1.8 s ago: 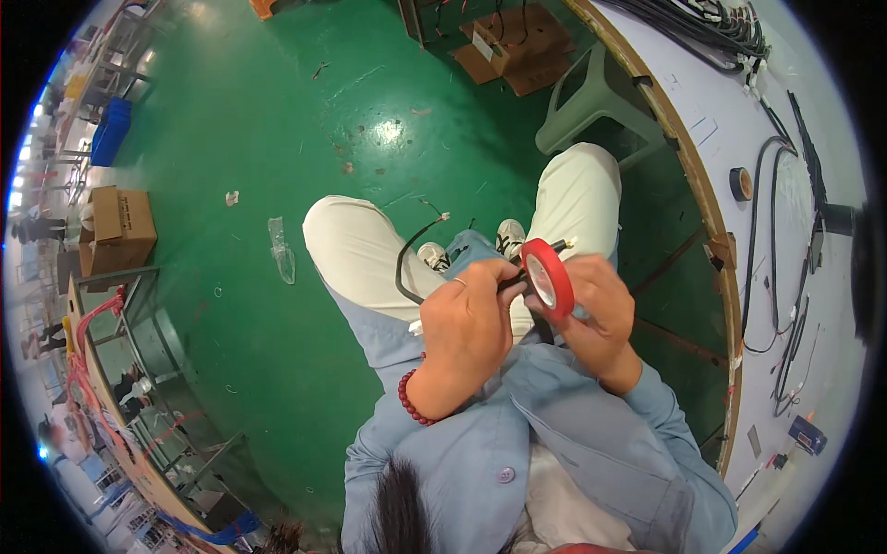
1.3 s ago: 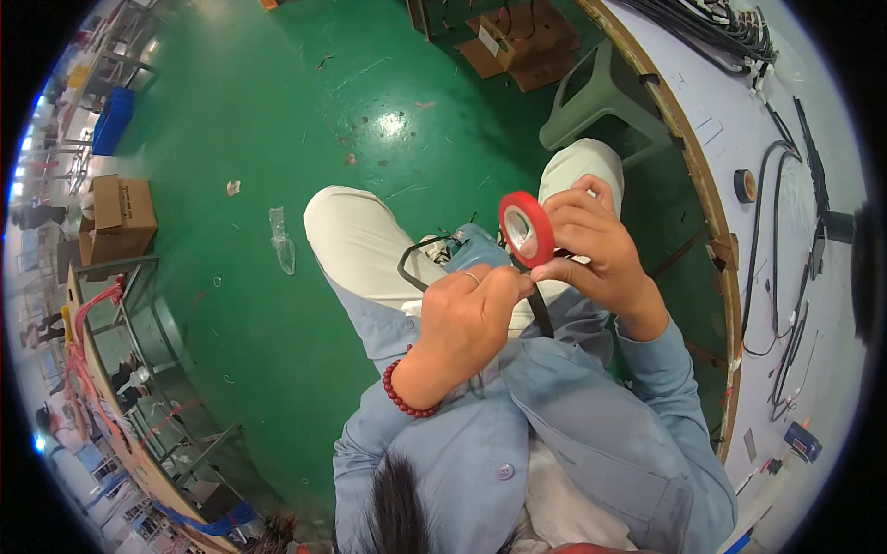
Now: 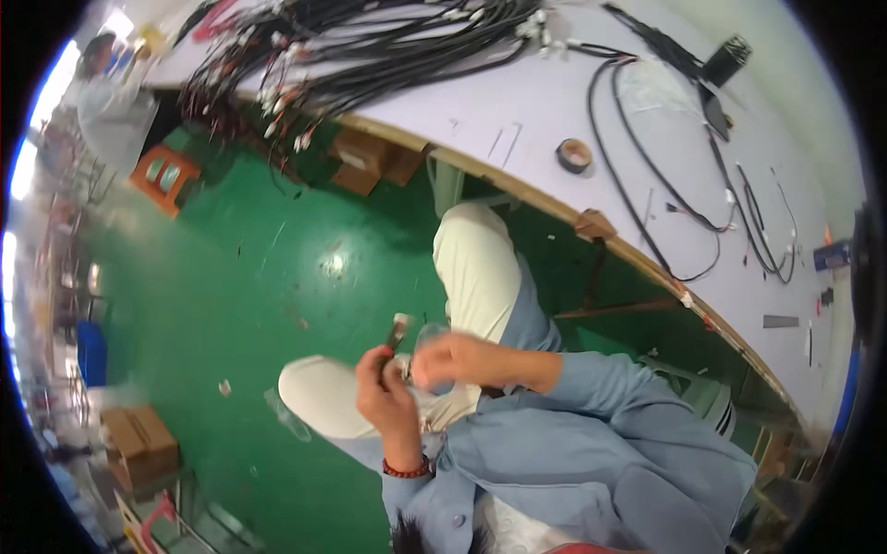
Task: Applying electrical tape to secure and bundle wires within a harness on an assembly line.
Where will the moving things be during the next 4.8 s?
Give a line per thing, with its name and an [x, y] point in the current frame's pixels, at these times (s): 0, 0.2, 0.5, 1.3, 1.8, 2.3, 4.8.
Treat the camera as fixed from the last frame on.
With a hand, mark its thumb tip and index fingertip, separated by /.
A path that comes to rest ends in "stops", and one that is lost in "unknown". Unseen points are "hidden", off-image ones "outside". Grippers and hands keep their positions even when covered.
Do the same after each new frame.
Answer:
black wire harness with white connectors: [384, 368] [353, 347] [371, 361] [354, 379] [382, 338] [369, 390] [365, 403]
left hand: [385, 364]/[377, 349] [359, 347]/[356, 335] [372, 356]/[375, 340] [335, 379]/[350, 358] [380, 346]/[395, 323] [361, 379]/[363, 357] [347, 383]/[352, 357]
right hand: [429, 385]/[425, 385] [494, 305]/[487, 303] [522, 120]/[522, 117] [639, 102]/[647, 105] [741, 159]/[732, 158] [522, 210]/[506, 203] [384, 362]/[369, 380]

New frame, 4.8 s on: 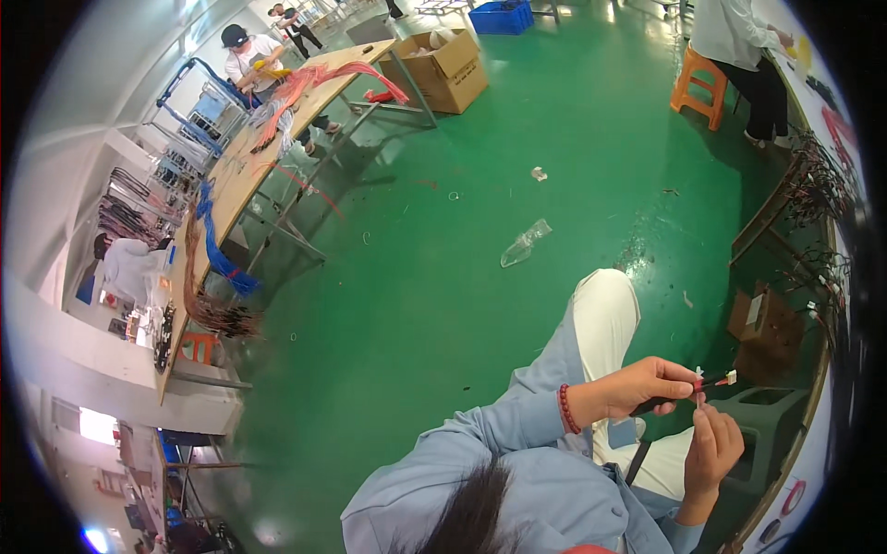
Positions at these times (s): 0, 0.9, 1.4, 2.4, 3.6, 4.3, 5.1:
black wire harness with white connectors: [663, 397] [678, 389] [678, 389] [662, 404] [655, 427] [641, 440] [644, 388]
white cable tie: [700, 388] [689, 403] [689, 399] [676, 413] [670, 434] [662, 450] hidden
left hand: [690, 387]/[703, 387] [686, 397]/[698, 383] [686, 399]/[695, 386] [669, 415]/[681, 405] [659, 441]/[672, 424] [644, 454]/[653, 451] [659, 373]/[662, 351]
right hand: [701, 418]/[702, 413] [695, 422]/[695, 420] [688, 421]/[691, 421] [744, 439]/[734, 443] [691, 418]/[685, 419] [677, 423]/[677, 429] [666, 386]/[649, 370]

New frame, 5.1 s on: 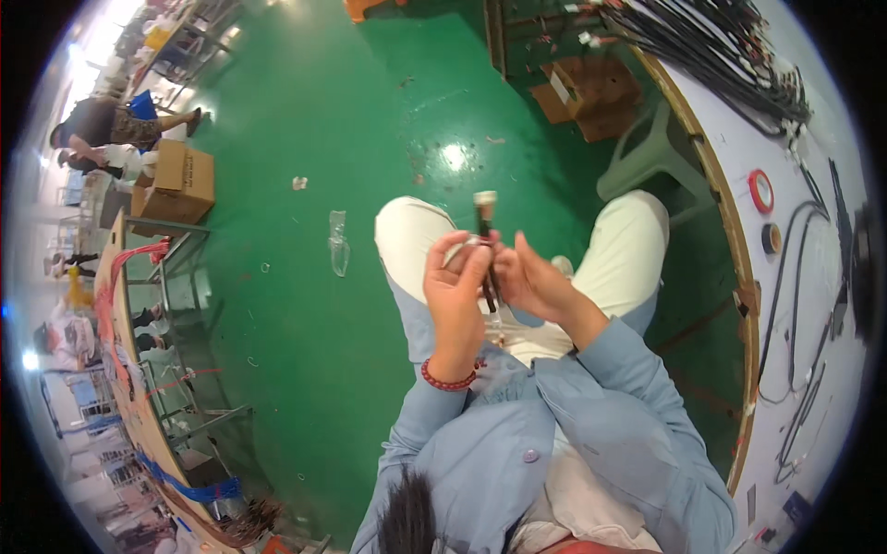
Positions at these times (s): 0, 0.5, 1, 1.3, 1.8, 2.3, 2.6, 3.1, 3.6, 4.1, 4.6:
black tape roll: [771, 238] [771, 238] [771, 238] [771, 238] [778, 245] [728, 260] [687, 271] [597, 291] [589, 308] [573, 281] [578, 286]
black wire harness with white connectors: [488, 277] [501, 302] [569, 279] [526, 262] [535, 258] [549, 273] [549, 274] [548, 283] [550, 288] [560, 297] [558, 295]
left hand: [482, 256]/[466, 236] [329, 349]/[326, 344] [545, 288]/[557, 280] [530, 250]/[551, 240] [536, 244]/[555, 222] [552, 264]/[566, 231] [552, 278]/[564, 248] [568, 289]/[564, 283] [567, 289]/[563, 296] [556, 298]/[560, 248] [558, 300]/[565, 264]
right hand: [508, 253]/[482, 255] [536, 304]/[537, 289] [636, 281]/[641, 272] [767, 214]/[784, 186] [768, 251]/[779, 221] [624, 282]/[608, 283] [602, 269]/[578, 276] [605, 297]/[592, 245] [590, 322]/[589, 310] [579, 302]/[577, 288] [579, 315]/[585, 294]

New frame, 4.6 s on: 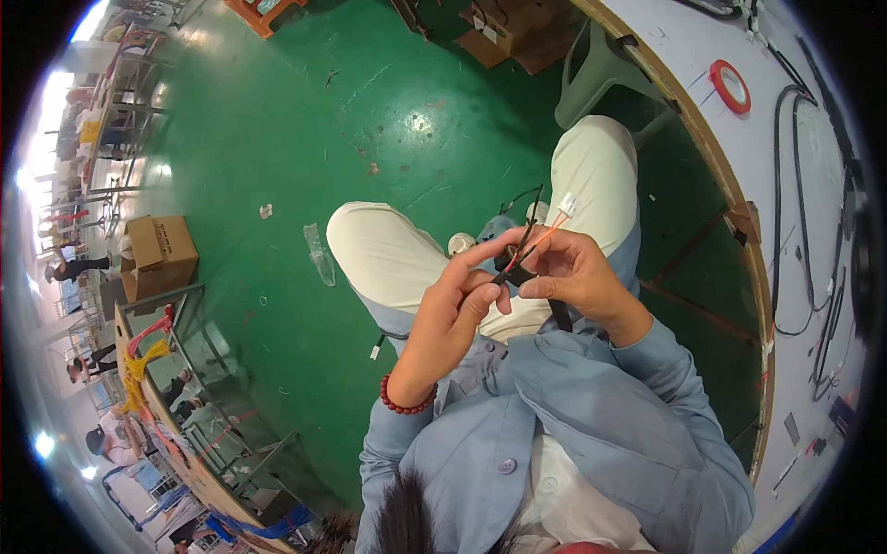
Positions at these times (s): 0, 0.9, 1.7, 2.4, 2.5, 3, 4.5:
black tape roll: [516, 266] [507, 234] [519, 276] [511, 253] [517, 264] [542, 296] [540, 300]
black wire harness with white connectors: [496, 281] [484, 284] [487, 272] [502, 284] [508, 291] [507, 285] [515, 292]
left hand: [496, 288]/[498, 242] [498, 278]/[495, 268] [487, 275]/[484, 280] [493, 286]/[493, 281] [501, 294]/[505, 306] [500, 291]/[499, 274] [506, 296]/[505, 282]
right hand: [527, 296]/[531, 269] [557, 277]/[538, 257] [520, 308]/[503, 259] [541, 318]/[521, 289] [536, 293]/[520, 237] [544, 314]/[518, 281] [539, 322]/[525, 286]

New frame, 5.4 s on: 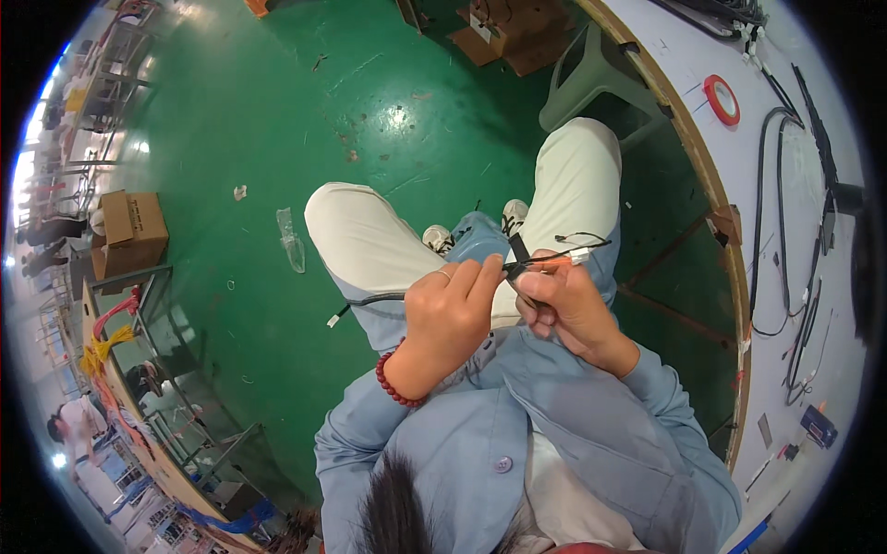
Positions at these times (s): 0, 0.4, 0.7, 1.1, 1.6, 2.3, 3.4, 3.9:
black tape roll: [527, 289] [506, 263] [513, 261] hidden hidden [745, 158] stops
black wire harness with white connectors: [504, 271] [499, 281] [495, 279] [486, 246] [416, 211] [273, 226] hidden hidden
black wire harness with white connectors: [780, 222] [780, 222] [780, 222] [780, 222] [780, 222] [780, 222] [746, 162] [771, 201]
left hand: [489, 277]/[494, 261] [487, 285]/[492, 277] [491, 288]/[492, 279] [477, 250]/[479, 245] [427, 200]/[428, 196] unknown
right hand: [525, 276]/[526, 281] [571, 263]/[560, 311] [523, 280]/[509, 252] [501, 257]/[496, 244] [635, 293]/[628, 290] [457, 323]/[440, 176] [788, 114]/[796, 131] [830, 123]/[827, 129]

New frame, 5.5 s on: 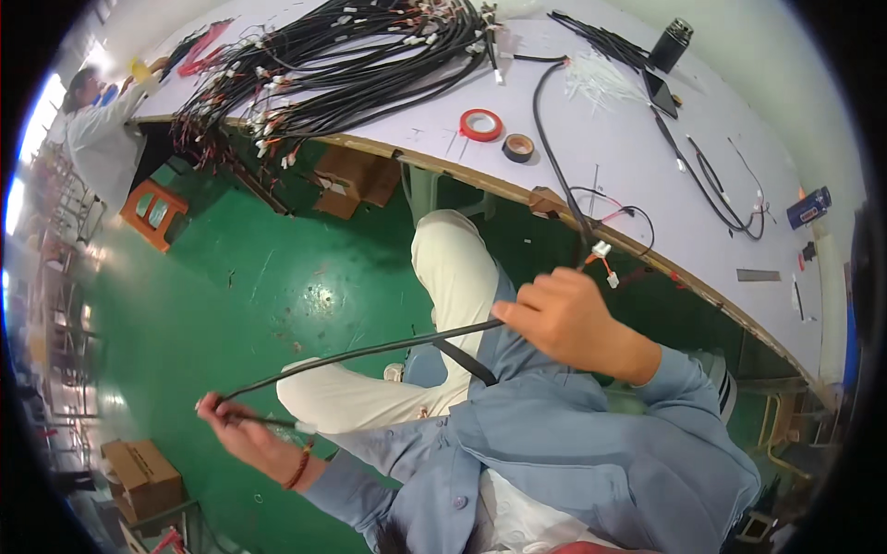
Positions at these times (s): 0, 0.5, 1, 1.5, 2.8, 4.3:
black wire harness with white connectors: [381, 348] [295, 459] [328, 353] [370, 354] [437, 337] [428, 385]
left hand: [200, 407]/[205, 399] [195, 516]/[172, 503] [283, 348]/[282, 338] [338, 351]/[327, 344] [406, 350]/[411, 343] [369, 487]/[372, 483]
right hand: [522, 321]/[512, 310] [393, 401]/[384, 400] [329, 363]/[306, 348] [365, 358]/[360, 360] [395, 298]/[397, 303] [473, 273]/[469, 264]

